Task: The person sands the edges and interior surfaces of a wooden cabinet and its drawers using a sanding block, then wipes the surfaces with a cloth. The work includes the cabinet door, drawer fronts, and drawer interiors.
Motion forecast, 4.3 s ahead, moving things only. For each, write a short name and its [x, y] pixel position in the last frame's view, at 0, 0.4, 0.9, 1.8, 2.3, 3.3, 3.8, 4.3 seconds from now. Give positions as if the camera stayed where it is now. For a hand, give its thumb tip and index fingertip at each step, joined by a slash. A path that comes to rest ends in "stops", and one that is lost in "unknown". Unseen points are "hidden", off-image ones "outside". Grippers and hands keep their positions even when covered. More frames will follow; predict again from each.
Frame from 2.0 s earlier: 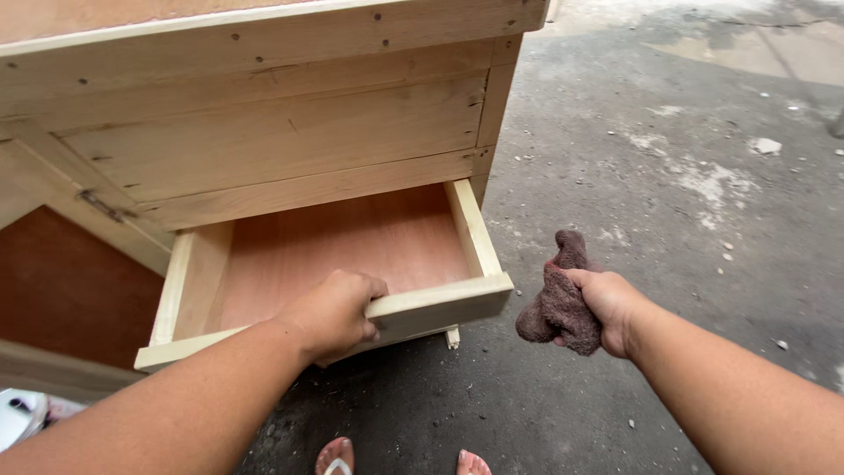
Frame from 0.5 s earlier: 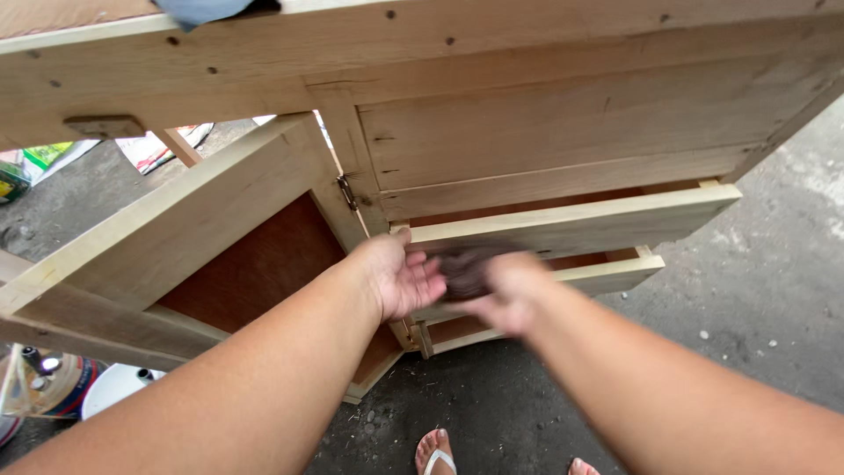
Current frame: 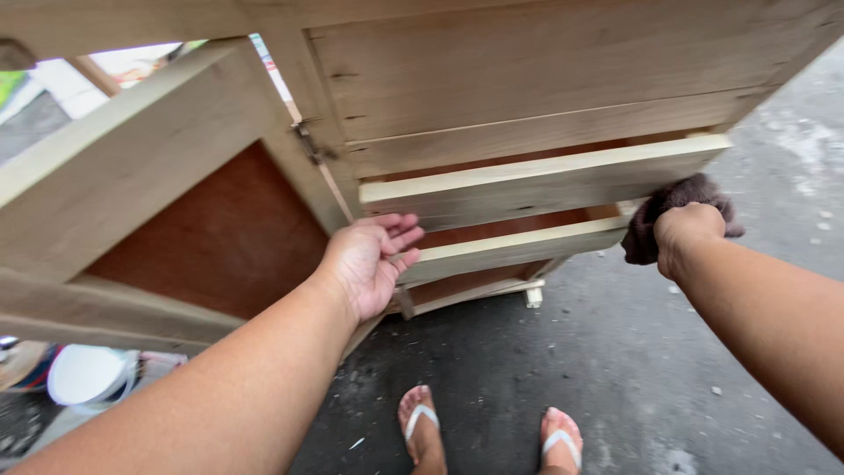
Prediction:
brown cloth: [673, 214] [425, 334] [618, 237] [417, 241] [619, 255] [413, 291] [397, 367] [613, 276]
wooden drawer: [508, 251] [508, 251] [508, 251] [508, 251] [508, 251] [569, 264] [554, 279] [599, 249]
left hand: [396, 247]/[404, 217] [414, 279]/[429, 268] [402, 275]/[418, 271] [454, 232]/[403, 247] [615, 238]/[612, 246] [402, 281]/[397, 275] [396, 338]/[412, 343] [553, 278]/[571, 252]
right hand: [664, 210]/[648, 207] [453, 340]/[446, 341] [600, 226]/[585, 218] [791, 262]/[742, 235] [793, 260]/[754, 242] [583, 302]/[569, 293] [628, 312]/[601, 297] [609, 257]/[599, 249]

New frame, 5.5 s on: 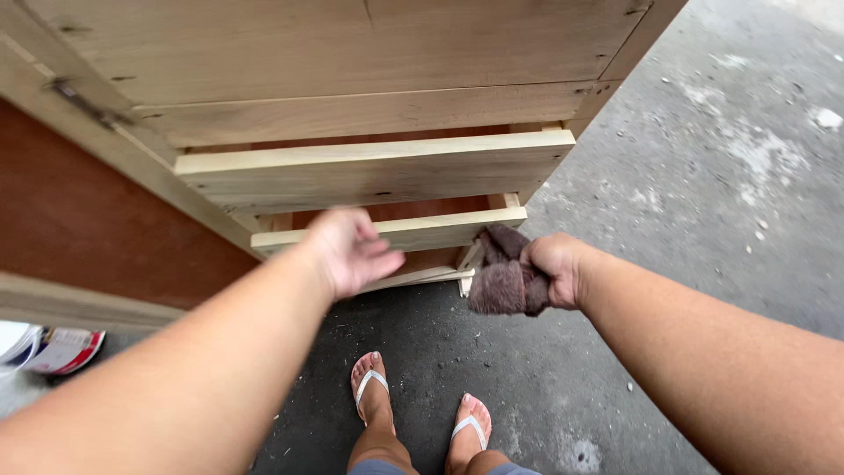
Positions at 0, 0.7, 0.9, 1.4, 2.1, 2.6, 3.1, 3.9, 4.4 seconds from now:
brown cloth: [506, 274] [557, 277] [565, 287] [513, 283] [455, 320] [485, 317] [431, 337] [370, 268] [338, 261]
wooden drawer: [373, 172] [343, 183] [350, 191] [347, 150] stops
small framed cabinet door: [422, 267] [422, 267] [422, 267] [422, 267] [353, 292] [384, 284] [323, 321] [306, 359] [305, 376]
left hand: [376, 230]/[376, 226] [361, 210]/[373, 239] [356, 223]/[353, 233] [333, 235]/[342, 231] [313, 265]/[305, 236] [323, 296]/[326, 289] [324, 302]/[329, 289] [335, 280]/[342, 276] [313, 263]/[320, 261]
right hand: [513, 263]/[500, 261] [575, 267]/[555, 263] [582, 275]/[561, 270] [529, 269]/[516, 269] [470, 306]/[459, 308] [497, 303]/[487, 305] [442, 314]/[439, 308] [379, 307]/[364, 271] [356, 302]/[330, 268]

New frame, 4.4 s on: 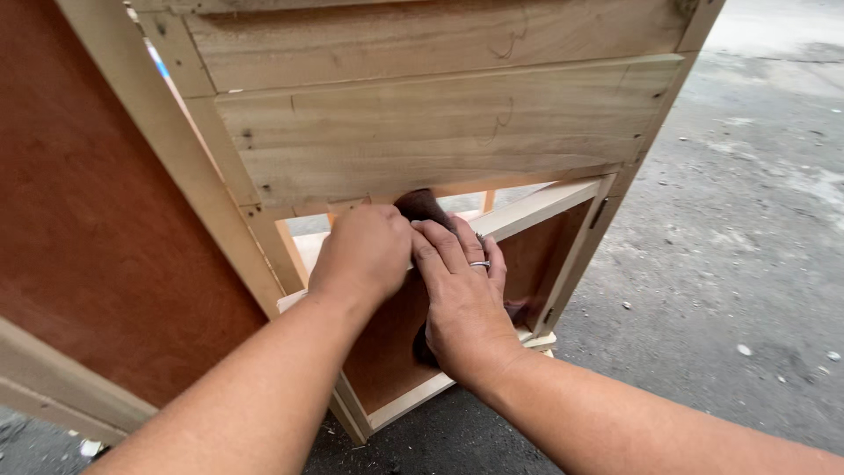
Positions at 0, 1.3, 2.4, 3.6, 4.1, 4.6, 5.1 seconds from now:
brown cloth: [429, 224] [541, 282] [552, 279] [576, 316] [562, 284] [570, 306] [498, 349]
small framed cabinet door: [442, 303] [467, 318] stops
left hand: [396, 225]/[400, 236] [436, 237]/[427, 243] [432, 238]/[428, 242] [430, 234]/[425, 240] stops
right hand: [454, 292]/[421, 230] [567, 202]/[557, 204] [567, 208]/[564, 207] [551, 250]/[543, 240] [562, 212]/[559, 210] [587, 220]/[581, 233] [474, 261]/[474, 267]

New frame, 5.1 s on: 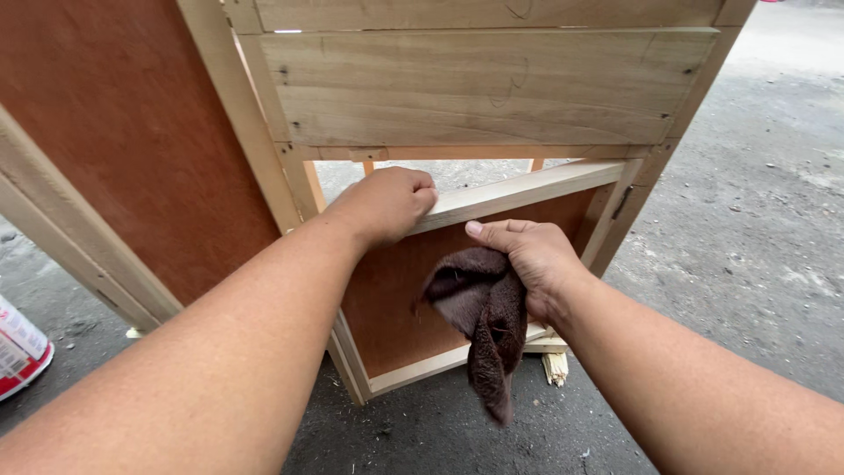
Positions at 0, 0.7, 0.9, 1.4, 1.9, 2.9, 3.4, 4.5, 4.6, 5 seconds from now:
brown cloth: [483, 317] [498, 303] [489, 291] [481, 284] [542, 268] [475, 242] [403, 228] [535, 294] [548, 281] [500, 291]
small framed cabinet door: [462, 284] [452, 279] [451, 280] [447, 281] [442, 284] [430, 288] [455, 285] [326, 233] [333, 230] [313, 234]
left hand: [430, 195]/[433, 199] [424, 192]/[429, 203] [421, 192]/[429, 202] [420, 193]/[428, 199] [410, 193]/[421, 198] [411, 199]/[413, 203] [299, 203]/[322, 214] [269, 270]/[287, 253] [286, 275]/[293, 251] [259, 273]/[264, 256]
right hand: [471, 226]/[472, 234] [496, 222]/[495, 229] [485, 217]/[492, 224] [467, 215]/[472, 225] [640, 193]/[611, 210] [539, 176]/[528, 179] [365, 265]/[295, 202] [536, 232]/[554, 201] [525, 257]/[542, 239] [525, 263]/[519, 257]

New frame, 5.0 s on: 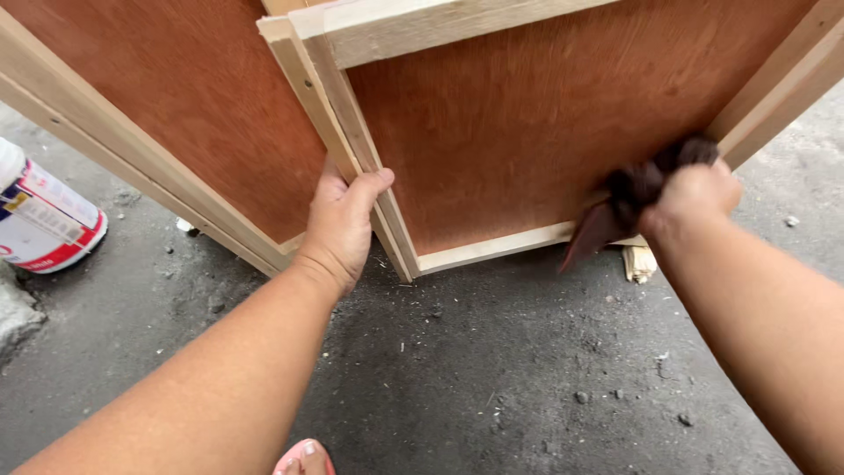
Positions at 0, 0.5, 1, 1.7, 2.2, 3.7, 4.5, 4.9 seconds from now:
brown cloth: [633, 195] [629, 232] [442, 287] [497, 168] [542, 164] outside [469, 160] [511, 177]
small framed cabinet door: [541, 125] [537, 115] [577, 137] [650, 129] [649, 115] stops
tall framed cabinet door: [198, 106] [198, 106] [198, 106] [198, 106] [198, 106] [38, 63] outside outside
left hand: [382, 172]/[379, 149] [384, 171]/[379, 141] [392, 143]/[396, 114] [448, 116]/[417, 122] [438, 83]/[399, 72] [163, 209]/[142, 127] [269, 52]/[235, 59] [390, 79]/[354, 85]
right hand: [682, 162]/[669, 153] [620, 211]/[628, 205] [483, 251]/[464, 249] [564, 119]/[535, 114] [600, 107]/[578, 89] outside [522, 78]/[496, 82] [514, 42]/[498, 71]

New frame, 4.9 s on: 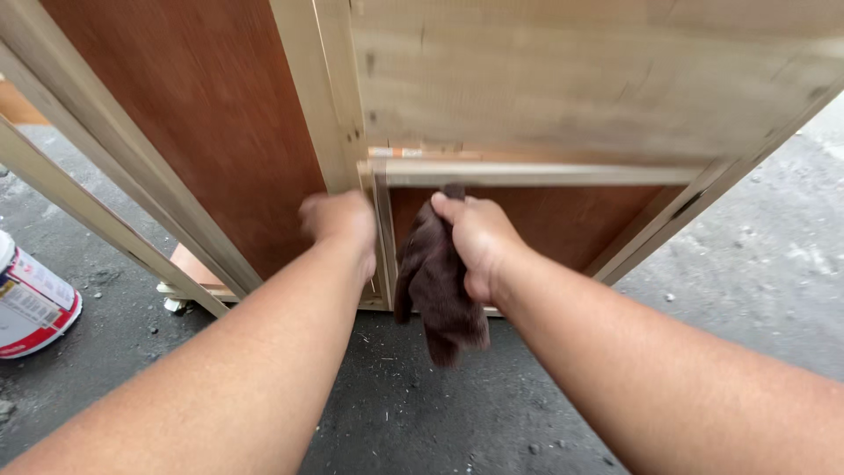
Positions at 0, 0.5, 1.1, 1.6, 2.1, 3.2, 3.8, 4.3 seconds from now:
brown cloth: [438, 280] [98, 186] outside outside [26, 157] [189, 300] [96, 104] outside
tall framed cabinet door: [211, 132] [211, 132] [211, 132] [271, 87] [254, 82] outside stops
left hand: [354, 195]/[326, 194] [65, 162]/[147, 159] outside outside outside [88, 302]/[105, 297] [103, 94]/[148, 103] outside
right hand: [440, 190]/[431, 204] [101, 215]/[23, 165] outside outside outside [153, 161]/[142, 167] [179, 113]/[170, 128] outside

